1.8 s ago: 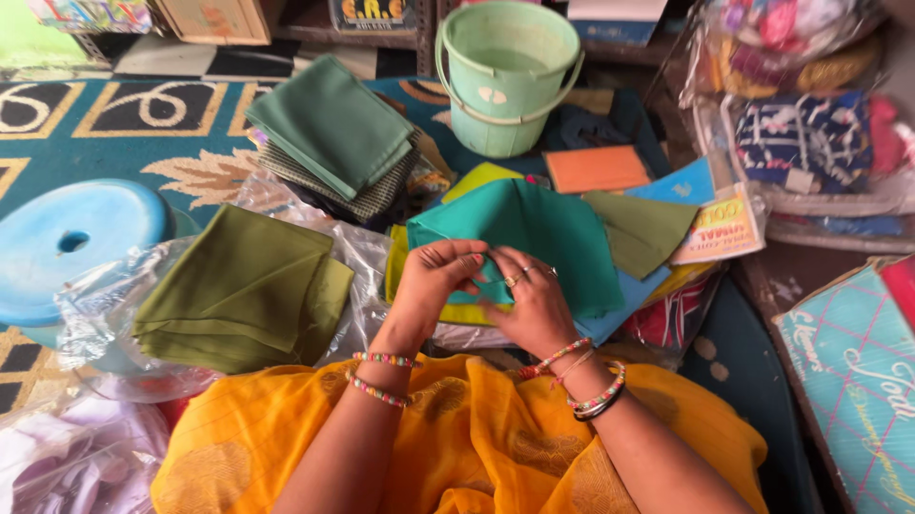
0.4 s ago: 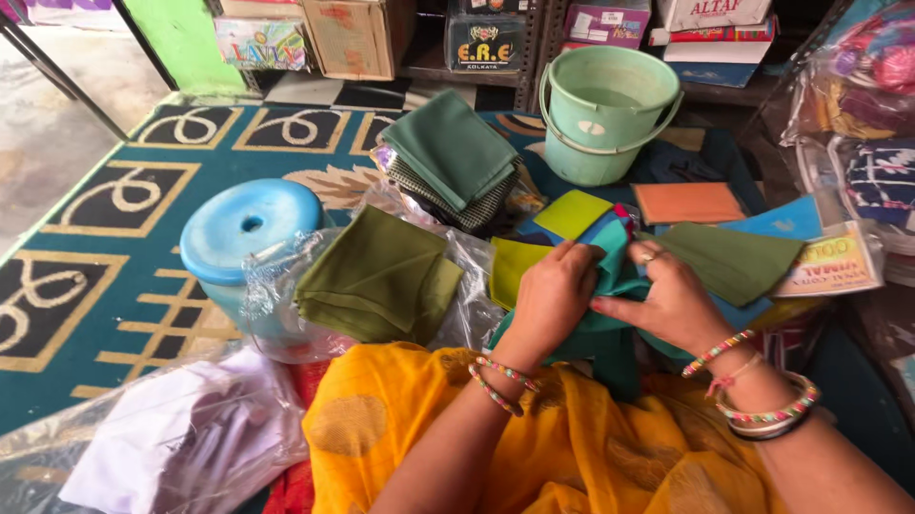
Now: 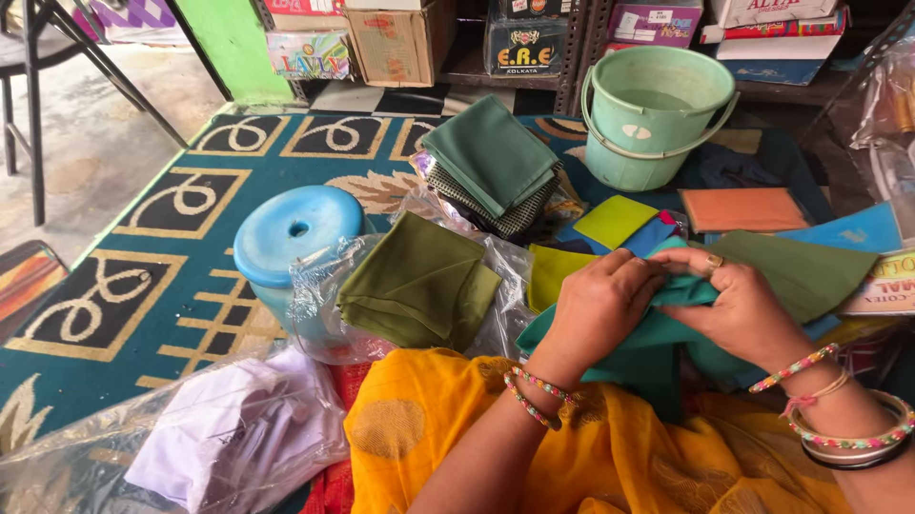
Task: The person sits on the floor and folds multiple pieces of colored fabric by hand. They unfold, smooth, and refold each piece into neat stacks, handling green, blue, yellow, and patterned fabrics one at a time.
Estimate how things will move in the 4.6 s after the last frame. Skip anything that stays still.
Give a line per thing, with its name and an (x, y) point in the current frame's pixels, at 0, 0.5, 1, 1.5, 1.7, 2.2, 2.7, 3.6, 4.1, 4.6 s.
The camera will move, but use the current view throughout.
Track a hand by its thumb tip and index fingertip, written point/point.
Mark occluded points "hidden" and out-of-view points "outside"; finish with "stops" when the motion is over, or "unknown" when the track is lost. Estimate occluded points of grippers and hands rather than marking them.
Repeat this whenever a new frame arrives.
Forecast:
teal cloth: (650, 326) (685, 285) (684, 264) (731, 232) (720, 221) (680, 176) (722, 190) (590, 282) (622, 289) (646, 309)
left hand: (661, 282)/(656, 267) (575, 261)/(573, 246) (571, 241)/(567, 231) (619, 243)/(599, 210) (547, 210)/(529, 193) (399, 120)/(406, 113) (462, 194)/(466, 179) (684, 288)/(670, 264) (685, 326)/(666, 310) (714, 317)/(705, 288)
right hand: (668, 307)/(659, 264) (747, 208)/(738, 203) (800, 147)/(795, 145) outside outside outside outside (701, 303)/(708, 250) (725, 319)/(721, 287) (731, 350)/(725, 326)

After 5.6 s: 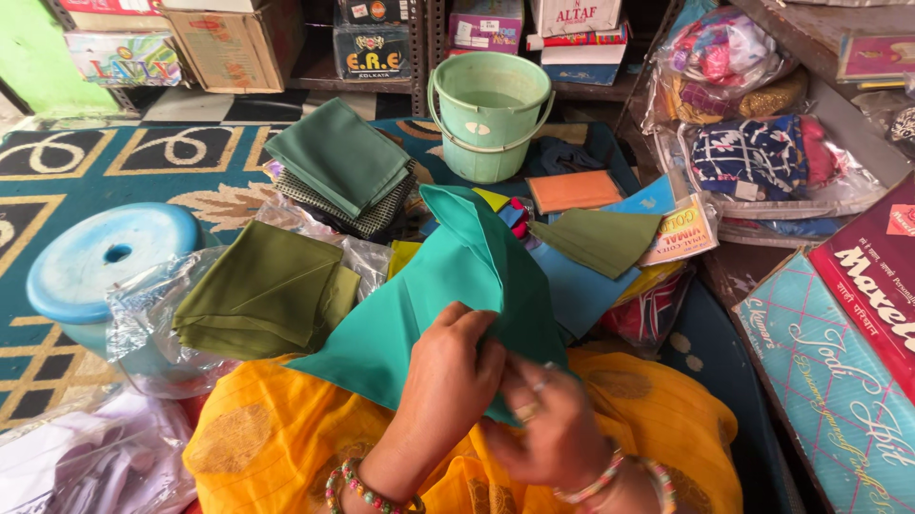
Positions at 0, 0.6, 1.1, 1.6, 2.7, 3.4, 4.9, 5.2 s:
teal cloth: (450, 293) (494, 352) (449, 230) (494, 35) (490, 279) (504, 300) (501, 285) (503, 283)
left hand: (494, 344)/(497, 318) (422, 322)/(469, 286) (375, 93)/(408, 75) outside (375, 310)/(391, 305) (367, 319)/(382, 312) (424, 231)/(404, 215) (417, 254)/(401, 226)
right hand: (495, 408)/(502, 363) (537, 329)/(527, 293) (569, 226)/(539, 187) outside (588, 365)/(573, 355) (642, 375)/(647, 371) (593, 299)/(593, 300) (595, 299)/(591, 298)

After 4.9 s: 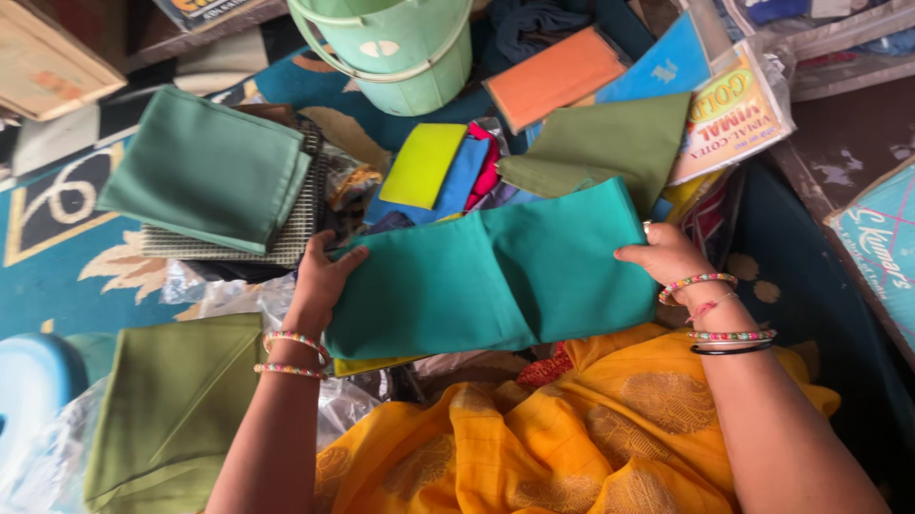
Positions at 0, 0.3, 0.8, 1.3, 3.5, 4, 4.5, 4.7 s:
teal cloth: (489, 278) (492, 272) (506, 270) (512, 261) (390, 324) (416, 199) (507, 292) (498, 271)
left hand: (364, 249)/(336, 230) (371, 276)/(338, 245) (377, 269)/(347, 231) (363, 310)/(335, 290) (466, 290)/(466, 265) (361, 231)/(355, 199) (440, 346)/(443, 328) (422, 338)/(429, 318)
right hand: (617, 252)/(618, 249) (620, 250)/(615, 246) (627, 253)/(621, 251) (638, 290)/(641, 267) unknown

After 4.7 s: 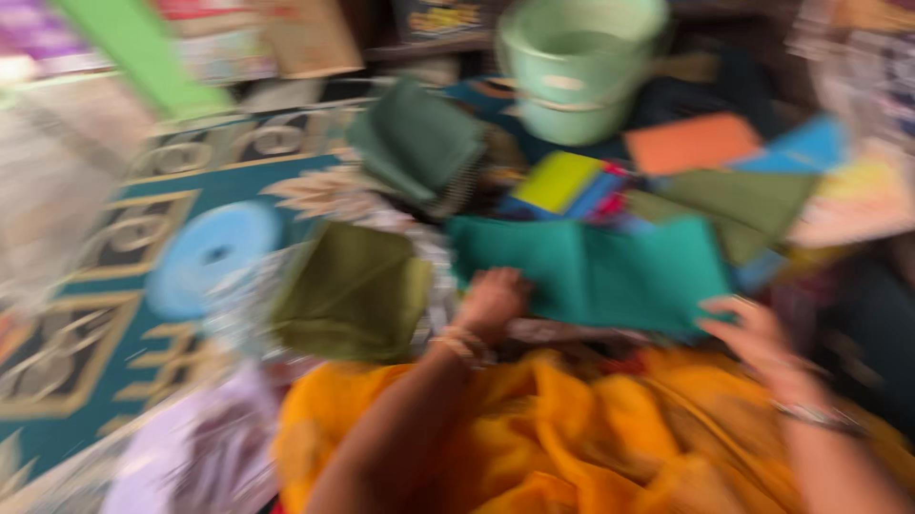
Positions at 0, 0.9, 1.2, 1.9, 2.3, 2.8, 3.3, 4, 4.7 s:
teal cloth: (589, 271) (576, 264) (580, 265) (582, 270) (581, 275) (581, 265) (583, 264) (593, 269) (608, 337)
left hand: (509, 306)/(520, 292) (532, 296)/(510, 259) (532, 295)/(506, 255) (565, 285)/(558, 253) (547, 269)/(528, 243) (565, 274)/(555, 247) (561, 281)/(555, 256) (595, 287)/(594, 236) (587, 371)/(554, 291)
right hand: (701, 325)/(705, 311) (723, 299)/(719, 280) (726, 300)/(720, 282) (575, 296)/(580, 261) (577, 296)/(583, 260) (565, 327)/(577, 264) (572, 316)/(571, 276) (617, 280)/(618, 243) (690, 314)/(665, 306)

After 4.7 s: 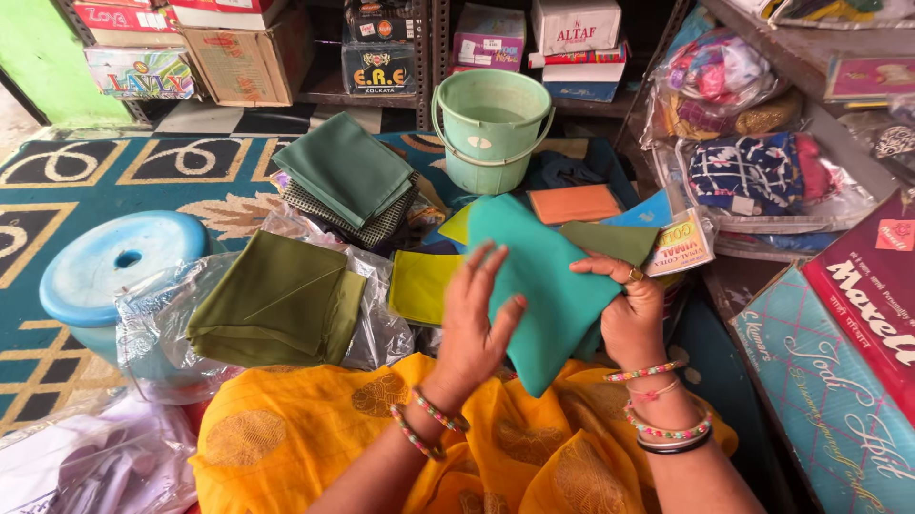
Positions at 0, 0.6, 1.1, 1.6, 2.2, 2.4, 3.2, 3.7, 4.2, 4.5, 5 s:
teal cloth: (540, 286) (515, 392) (490, 402) (452, 347) (453, 283) (433, 290) (431, 279) (436, 292) (439, 248) (454, 286) (451, 292)
plain olive green folded cloth: (612, 243) (612, 243) (612, 243) (612, 243) (612, 243) (612, 243) (574, 234) (583, 239) (610, 239) stops
left hand: (528, 303)/(509, 245) (551, 332)/(519, 295) (538, 306)/(502, 272) (445, 260)/(419, 254) (445, 233)/(435, 209) (500, 315)/(495, 283) (514, 300)/(507, 285) (488, 338)/(489, 287) (436, 239)/(437, 230) (421, 249)/(422, 244) (409, 258)/(400, 250)
right hand: (591, 278)/(577, 268) (600, 296)/(558, 281) (568, 413)/(539, 361) (524, 385)/(496, 349) (494, 307)/(494, 291) (532, 290)/(535, 276) (617, 252)/(620, 244) (627, 250)/(626, 235) (532, 276)/(535, 259) (498, 287)/(491, 280) (498, 295)/(505, 275)

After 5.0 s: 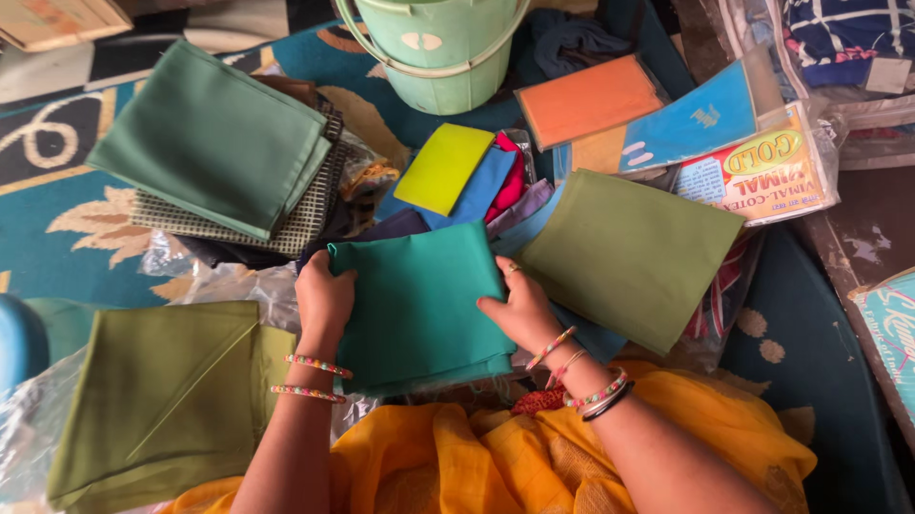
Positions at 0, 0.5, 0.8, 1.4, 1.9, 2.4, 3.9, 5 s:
teal cloth: (419, 307) (424, 303) (424, 301) (525, 264) (531, 268) (528, 260) (487, 269) (456, 286)
olive green cloth with gold print: hidden hidden hidden (408, 308) (397, 295) (403, 289) (216, 288) (216, 288)
left hand: (352, 270)/(337, 261) (357, 269)/(342, 257) (366, 270)/(335, 253) (384, 269)/(360, 247) (453, 364)/(437, 288) (374, 297)/(388, 278) (465, 315)/(487, 266) (504, 364)/(495, 294)
right hand: (483, 302)/(489, 262) (475, 301)/(494, 264) (482, 291)/(469, 288) (589, 255)/(578, 237) (589, 253)/(580, 242) (580, 260)/(573, 250) (531, 281)/(515, 258) (677, 225)/(693, 208)

